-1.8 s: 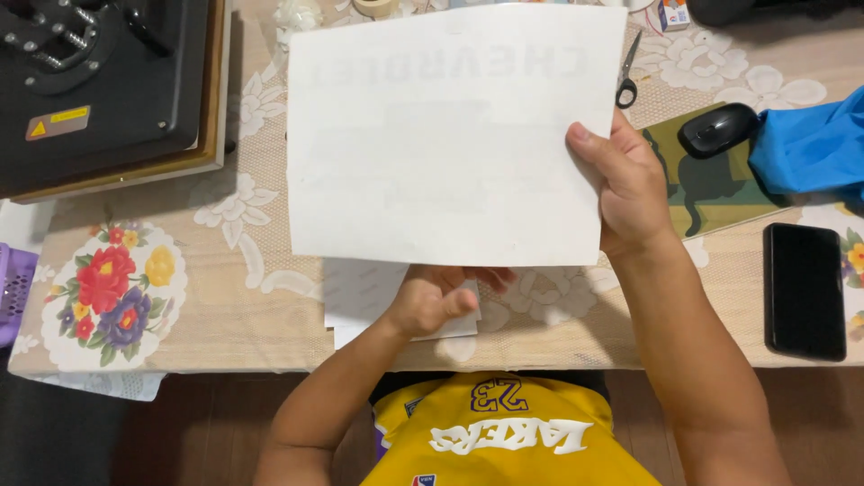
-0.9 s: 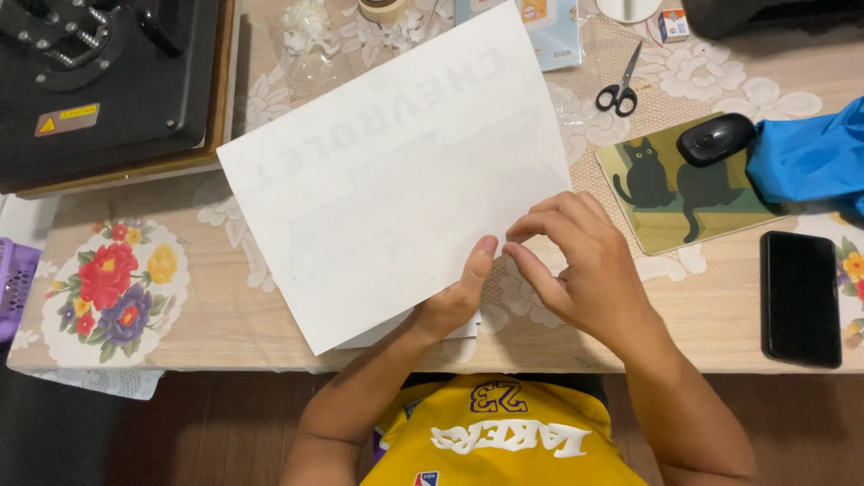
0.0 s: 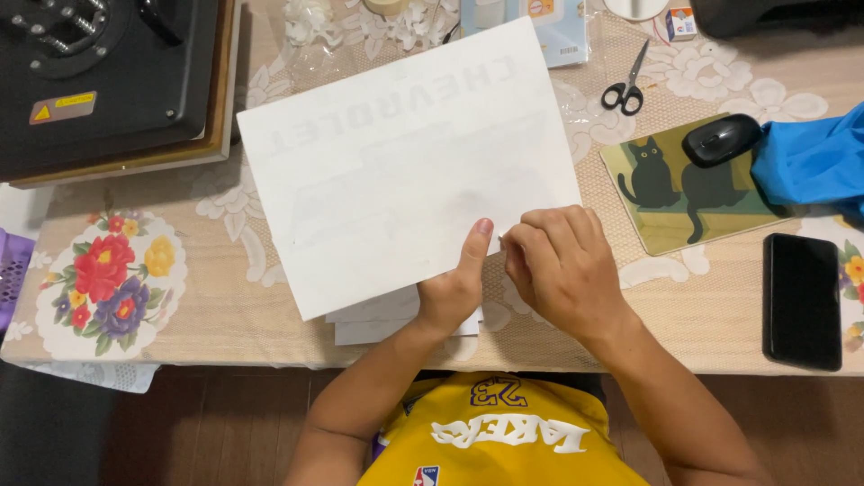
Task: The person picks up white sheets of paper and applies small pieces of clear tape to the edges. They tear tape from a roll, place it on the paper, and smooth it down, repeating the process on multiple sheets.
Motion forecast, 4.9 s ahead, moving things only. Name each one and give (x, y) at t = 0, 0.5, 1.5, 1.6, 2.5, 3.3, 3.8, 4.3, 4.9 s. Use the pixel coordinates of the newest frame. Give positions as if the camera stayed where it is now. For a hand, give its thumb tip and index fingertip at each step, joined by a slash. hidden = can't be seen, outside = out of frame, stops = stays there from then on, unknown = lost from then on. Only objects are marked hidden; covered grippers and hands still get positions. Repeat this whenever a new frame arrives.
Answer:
white sheet with faint Chevrolet print: (409, 169) (442, 165) (496, 199) (503, 199) (510, 208) (510, 235) stops
small piece of clear tape: (502, 242) (510, 257) hidden hidden (551, 282) (519, 160) (520, 174) (526, 170) (527, 169)
left hand: (485, 233)/(454, 196) (479, 236)/(464, 212) (507, 242)/(500, 242) (507, 243)/(504, 247) (538, 240)/(550, 263) (423, 160)/(423, 157) (384, 65)/(381, 53) outside (444, 20)/(437, 28)
right hand: (515, 234)/(512, 239) (520, 262)/(519, 265) (546, 245)/(539, 259) (541, 238)/(538, 258) (558, 280)/(555, 303) (516, 192)/(522, 161) (527, 204)/(530, 180) (530, 203)/(535, 176) (531, 201)/(534, 174)

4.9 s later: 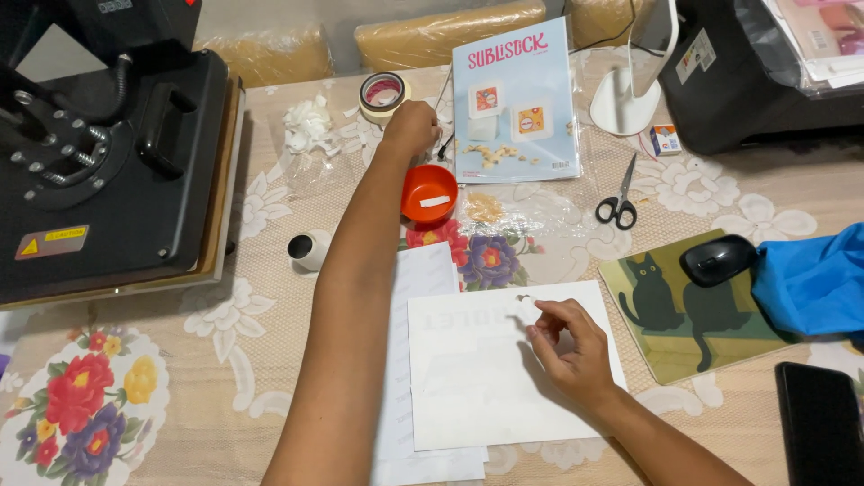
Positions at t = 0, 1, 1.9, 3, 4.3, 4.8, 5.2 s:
small piece of clear tape: (527, 298) (514, 218) (533, 239) (530, 253) (528, 265) stops
small white backing strip: hidden (485, 192) (498, 242) (496, 259) (492, 270) (487, 266) (493, 261)
left hand: (438, 132)/(432, 139) (476, 204)/(477, 187) (486, 265)/(487, 237) (492, 275)/(488, 249) (480, 291)/(487, 262) (487, 291)/(478, 256) (489, 286)/(483, 254)
right hand: (532, 331)/(535, 305) (506, 229)/(532, 221) (506, 252)/(556, 242) (512, 258)/(558, 249) (508, 268)/(557, 267) (502, 269)/(552, 265) (506, 273)/(550, 279)

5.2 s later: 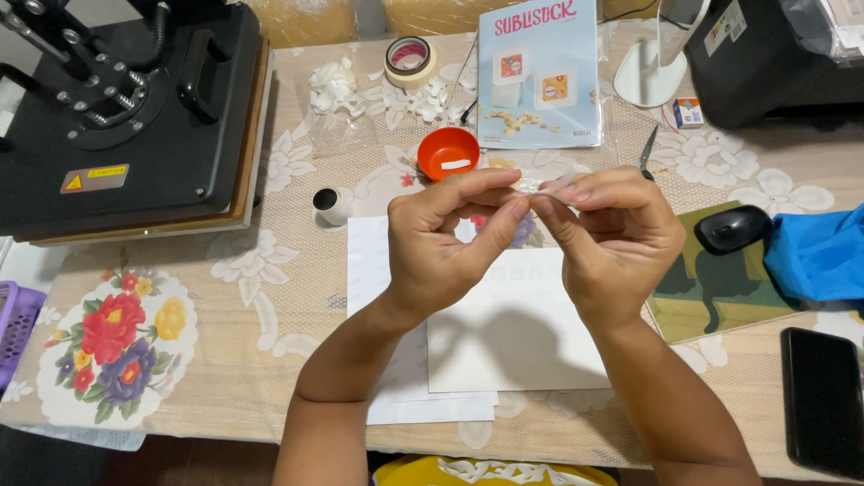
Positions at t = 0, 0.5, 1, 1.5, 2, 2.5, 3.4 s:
small piece of clear tape: (555, 186) (561, 190) (560, 176) (539, 183) (529, 176) (529, 182) (539, 189)
small white backing strip: (525, 186) (529, 191) (552, 198) (536, 196) (535, 216) (530, 220) (537, 215)
left hand: (521, 208)/(517, 176) (525, 212)/(513, 185) (531, 210)/(530, 194) (529, 209)/(528, 181) (518, 206)/(526, 201) stops
right hand: (535, 200)/(578, 206) (544, 200)/(592, 206) (543, 193)/(566, 192) (561, 192)/(563, 211) (550, 197)/(551, 219) (548, 203)/(549, 221) (549, 194)/(554, 210)

